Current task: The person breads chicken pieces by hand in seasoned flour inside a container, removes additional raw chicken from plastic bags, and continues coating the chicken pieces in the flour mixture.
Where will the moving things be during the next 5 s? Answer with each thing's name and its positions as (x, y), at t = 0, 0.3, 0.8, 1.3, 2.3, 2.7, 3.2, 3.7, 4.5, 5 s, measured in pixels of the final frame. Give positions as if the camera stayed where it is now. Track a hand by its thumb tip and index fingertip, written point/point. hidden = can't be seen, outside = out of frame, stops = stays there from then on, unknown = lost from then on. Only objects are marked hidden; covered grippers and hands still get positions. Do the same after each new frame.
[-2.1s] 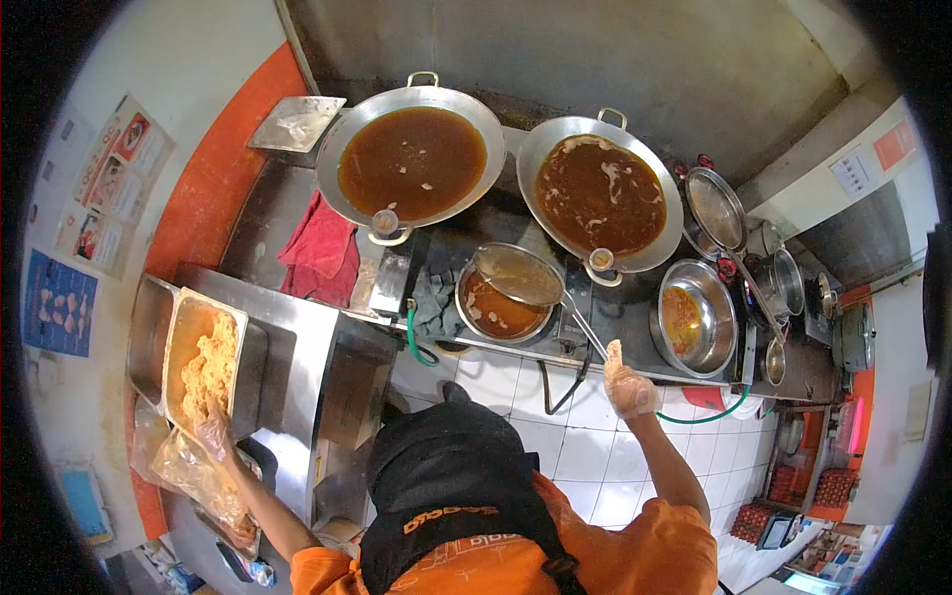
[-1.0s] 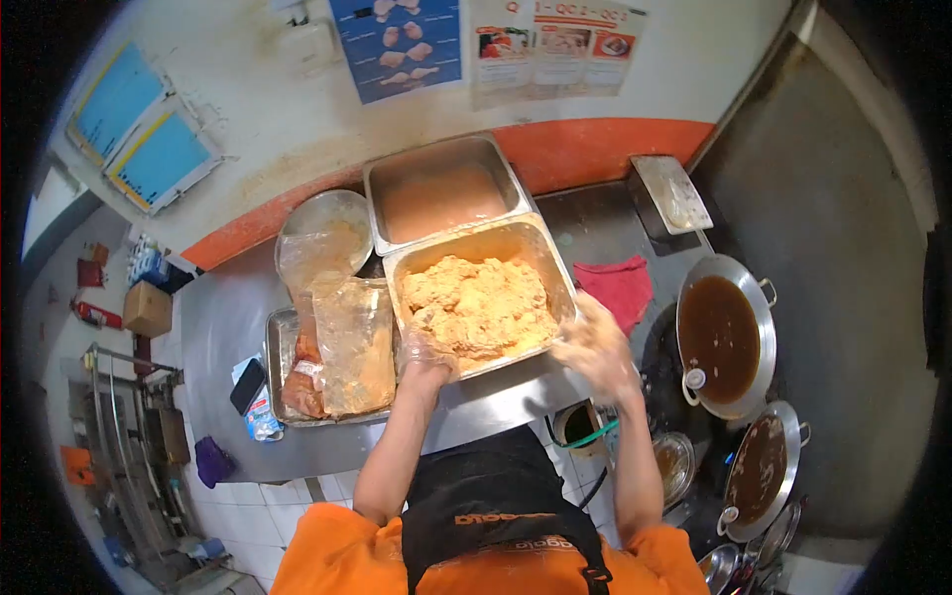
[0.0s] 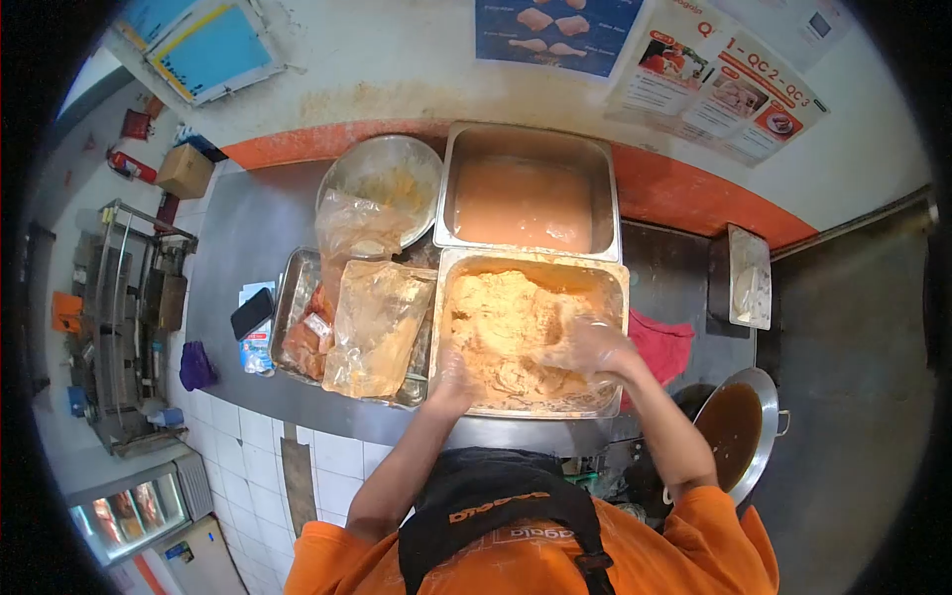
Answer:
left hand: (464, 321)/(493, 321) (497, 330)/(503, 333) (453, 317)/(488, 317) (500, 320)/(516, 322) (461, 303)/(497, 312) (482, 309)/(490, 310) (470, 332)/(494, 328) (496, 325)/(519, 335) (490, 324)/(503, 324) (497, 328)/(492, 337)
right hand: (540, 365)/(570, 347) (563, 341)/(562, 326) (562, 372)/(571, 361) (527, 334)/(537, 318) (522, 347)/(522, 314) (516, 319)/(530, 315) (536, 356)/(554, 341) (539, 365)/(553, 360) (579, 348)/(586, 331) (531, 343)/(545, 341)

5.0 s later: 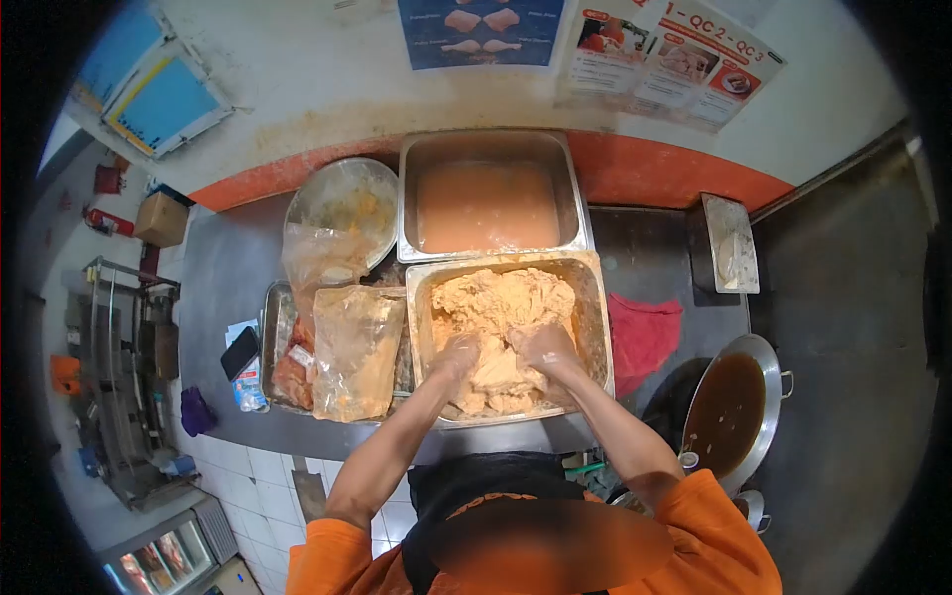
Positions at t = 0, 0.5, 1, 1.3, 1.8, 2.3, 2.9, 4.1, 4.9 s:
left hand: (475, 334)/(473, 344) (472, 281)/(472, 287) (456, 331)/(466, 335) (459, 329)/(475, 335) (454, 315)/(480, 315) (467, 345)/(491, 341) (470, 325)/(475, 323) (462, 303)/(469, 308) (460, 333)/(480, 331)
right hand: (509, 345)/(525, 341) (538, 322)/(551, 321) (523, 349)/(545, 334) (511, 335)/(520, 321) (494, 367)/(517, 337) (524, 367)/(530, 356) (514, 349)/(530, 333) (500, 319)/(516, 320) (486, 345)/(492, 319)

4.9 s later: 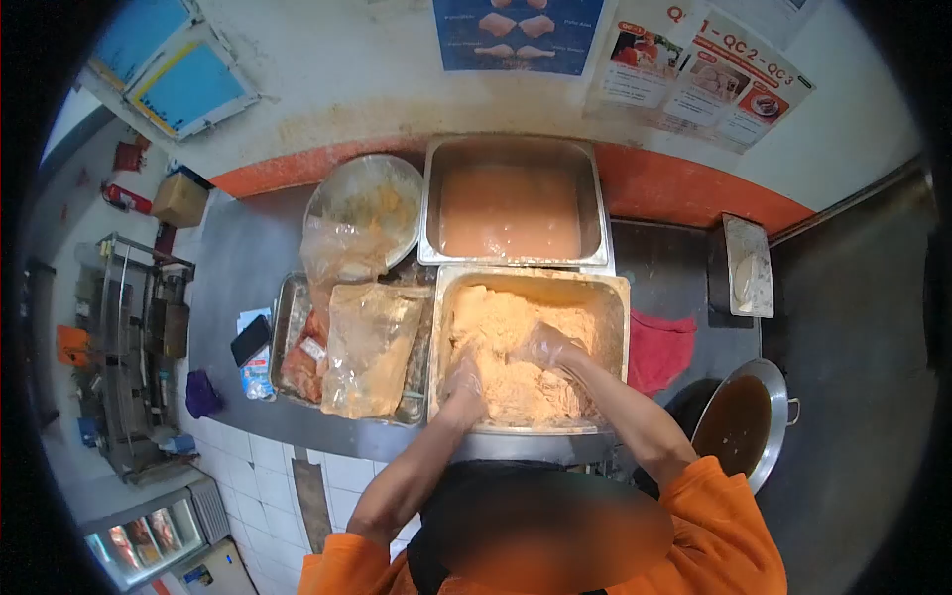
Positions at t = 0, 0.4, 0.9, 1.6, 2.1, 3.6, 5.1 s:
left hand: (475, 338)/(495, 338) (471, 328)/(494, 335) (495, 341)/(513, 345) (505, 339)/(526, 350) (481, 334)/(494, 340) (480, 334)/(509, 338) (540, 363)/(557, 343)
right hand: (501, 353)/(508, 327) (555, 375)/(575, 378) (547, 365)/(564, 346) (550, 371)/(556, 369) (578, 362)/(582, 347) (540, 370)/(559, 364) (596, 394)/(609, 359)

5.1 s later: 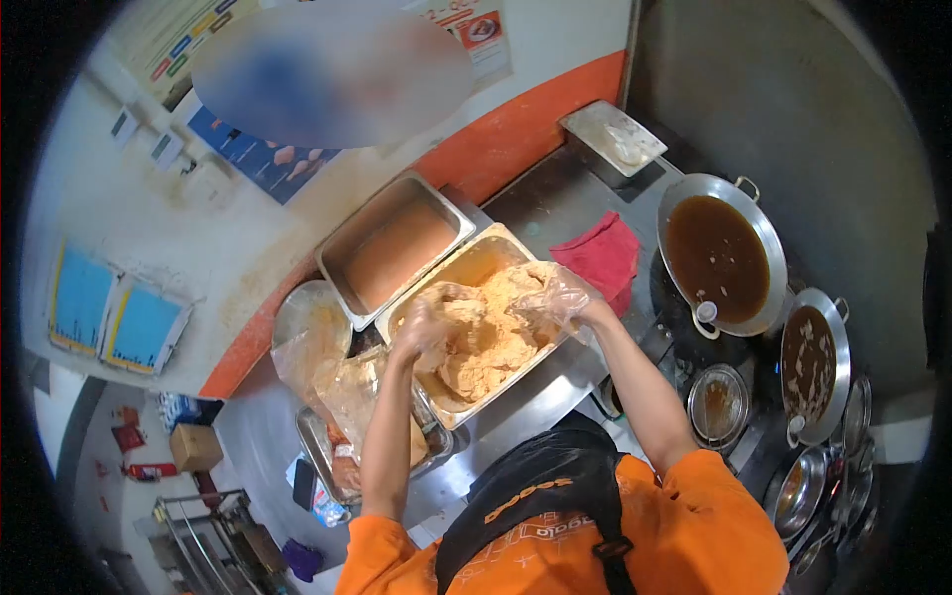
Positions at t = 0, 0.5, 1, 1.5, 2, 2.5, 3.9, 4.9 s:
flour-coated chicken piece: (524, 290) (506, 290) (725, 342) (819, 387) hidden hidden hidden hidden
flour-coated chicken piece: (455, 309) (423, 314) (527, 317) (824, 352) (817, 365) hidden hidden hidden
flour-coated chicken piece: hidden hidden hidden hidden hidden hidden (476, 273) (818, 358)
flour-coated chicken piece: hidden hidden hidden hidden hidden hidden (409, 316) (811, 353)
left hand: (463, 321)/(464, 299) (436, 320)/(433, 299) (526, 323)/(541, 288) (826, 355)/(832, 340) (825, 367)/(824, 358) (657, 318)/(664, 297) (422, 327)/(411, 304) (813, 359)/(809, 344)
right hand: (520, 307)/(513, 279) (493, 305)/(504, 287) (727, 341)/(724, 323) (822, 387)/(821, 386) (861, 400)/(861, 396) (730, 312)/(724, 302) (479, 283)/(480, 263) (822, 367)/(819, 362)

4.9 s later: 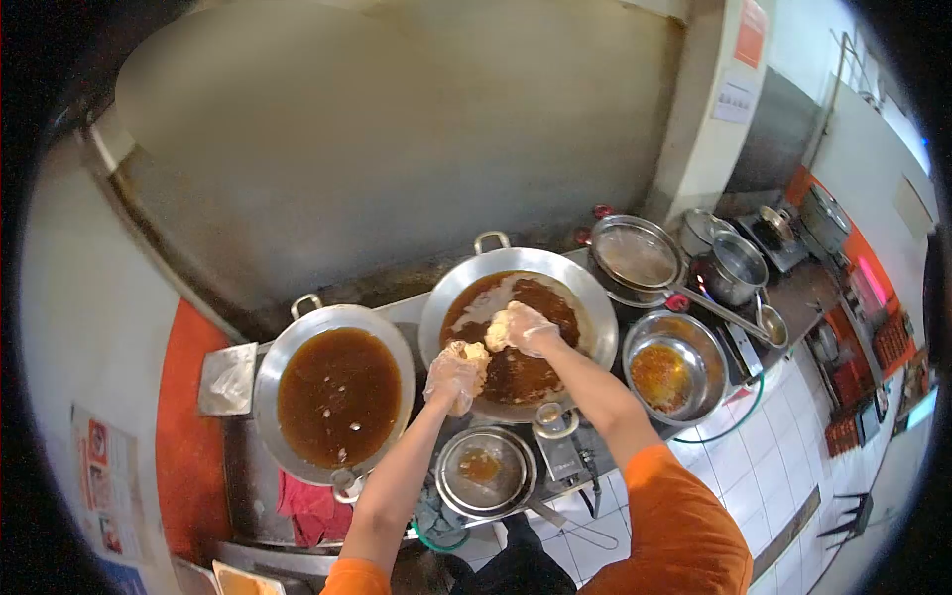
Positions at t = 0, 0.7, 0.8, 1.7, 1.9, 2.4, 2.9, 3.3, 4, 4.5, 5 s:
flour-coated chicken piece: hidden hidden hidden outside outside outside outside outside (270, 537) (497, 370) hidden
flour-coated chicken piece: hidden hidden hidden hidden hidden hidden outside outside (315, 474) (531, 353) hidden
left hand: (476, 362)/(463, 352) (249, 559)/(233, 541) outside/(220, 583) outside outside outside outside outside (269, 537)/(263, 527) (499, 366)/(490, 355) (317, 536)/(295, 511)
right hand: (513, 331)/(507, 329) (237, 508)/(226, 499) (222, 560)/(214, 553) outside outside outside/(268, 591) outside outside (325, 500)/(302, 481) (540, 352)/(540, 347) (319, 422)/(310, 414)

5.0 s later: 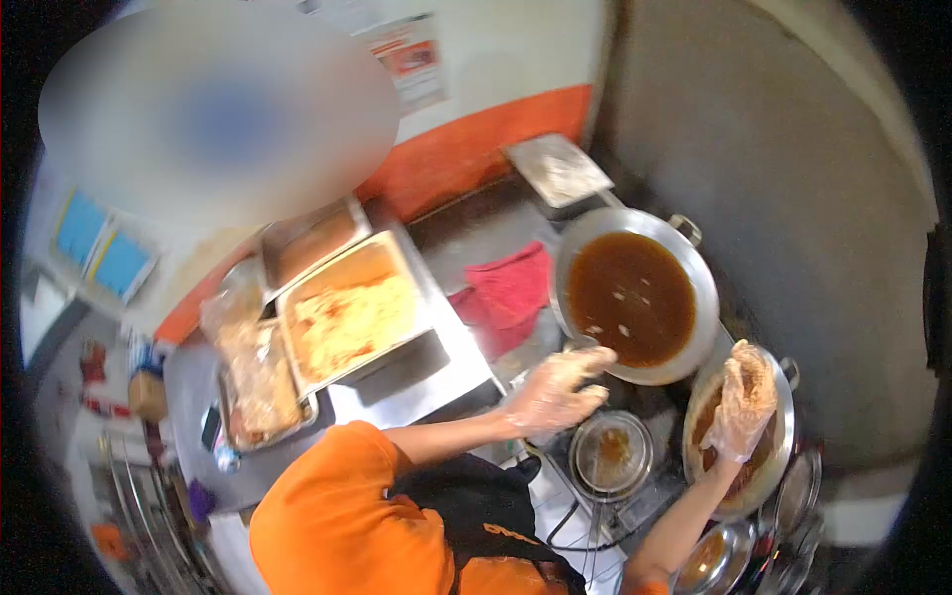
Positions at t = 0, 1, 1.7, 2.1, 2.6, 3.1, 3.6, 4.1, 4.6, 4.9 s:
left hand: (601, 392)/(609, 356) (301, 336)/(312, 336) (310, 335)/(325, 332) (339, 325)/(348, 328) (296, 318)/(316, 313) (308, 345)/(319, 344) (319, 339)/(324, 344) (321, 347)/(314, 354) (308, 349)/(301, 321) (308, 355)/(301, 326)
right hand: (731, 364)/(735, 353) (329, 341)/(337, 332) (328, 334)/(337, 326) (351, 336)/(359, 337) (333, 300)/(356, 290) (346, 321)/(358, 313) (362, 314)/(373, 314) (372, 323)/(386, 311) (370, 330)/(373, 310) (344, 324)/(346, 298)

